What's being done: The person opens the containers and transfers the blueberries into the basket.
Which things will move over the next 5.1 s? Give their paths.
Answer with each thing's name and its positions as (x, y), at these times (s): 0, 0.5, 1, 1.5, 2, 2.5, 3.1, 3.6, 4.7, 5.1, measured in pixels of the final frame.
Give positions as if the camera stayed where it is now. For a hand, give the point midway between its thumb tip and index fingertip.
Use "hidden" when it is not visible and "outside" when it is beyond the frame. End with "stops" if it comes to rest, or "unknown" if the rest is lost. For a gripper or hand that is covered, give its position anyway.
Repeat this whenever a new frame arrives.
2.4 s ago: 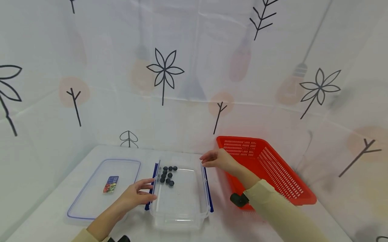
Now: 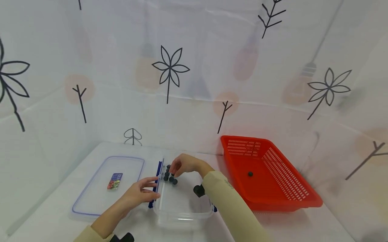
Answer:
dark blueberry: (175, 182) (174, 181) (173, 180) (175, 170) (181, 170) (192, 169) (216, 159) (238, 157) (259, 155) (259, 166)
right hand: (178, 175) (181, 182) (180, 182) (181, 172) (185, 172) (197, 171) (221, 161) (243, 158) (265, 158) (266, 169)

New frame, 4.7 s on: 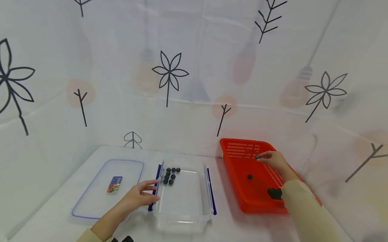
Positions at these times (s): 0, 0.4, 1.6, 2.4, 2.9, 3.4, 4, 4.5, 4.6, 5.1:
dark blueberry: (258, 157) (258, 168) hidden hidden hidden hidden (260, 193) stops
right hand: (264, 160) (265, 171) (250, 155) (227, 157) (214, 158) (202, 160) (192, 161) (186, 160) (185, 160) (180, 159)

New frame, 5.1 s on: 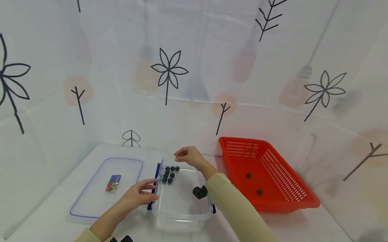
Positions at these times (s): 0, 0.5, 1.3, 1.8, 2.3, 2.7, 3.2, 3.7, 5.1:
dark blueberry: (177, 168) (177, 168) (176, 173) (172, 170) (171, 156) (175, 150) (186, 152) (206, 150) (254, 151)
right hand: (180, 158) (181, 165) (183, 174) (179, 172) (177, 159) (180, 153) (192, 154) (212, 153) (260, 153)

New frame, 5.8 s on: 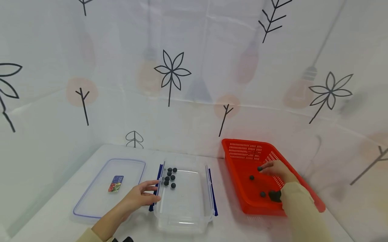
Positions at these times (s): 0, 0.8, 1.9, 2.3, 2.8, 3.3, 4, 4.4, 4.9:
dark blueberry: (259, 169) (264, 188) hidden hidden hidden hidden hidden hidden hidden
right hand: (267, 172) (265, 168) (238, 157) (228, 158) (217, 160) (203, 162) (189, 166) (181, 168) (178, 171)

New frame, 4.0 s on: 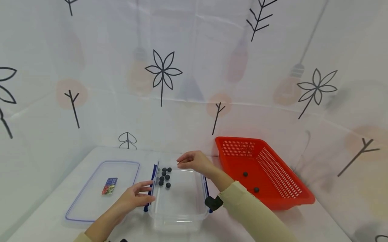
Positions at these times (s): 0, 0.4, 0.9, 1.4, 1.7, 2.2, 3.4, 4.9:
dark blueberry: (168, 185) (168, 185) (168, 185) (168, 185) (168, 185) (169, 186) (185, 148) (242, 154)
right hand: (182, 165) (175, 167) (172, 170) (173, 178) (175, 182) (175, 187) (191, 149) (248, 154)

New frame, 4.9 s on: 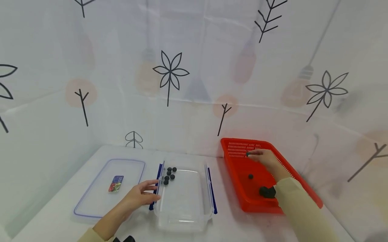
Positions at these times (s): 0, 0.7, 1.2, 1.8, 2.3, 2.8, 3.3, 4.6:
dark blueberry: (248, 155) (258, 168) (257, 182) hidden hidden hidden hidden hidden
right hand: (254, 156) (264, 170) (264, 168) (243, 154) (222, 153) (201, 155) (183, 158) (178, 179)

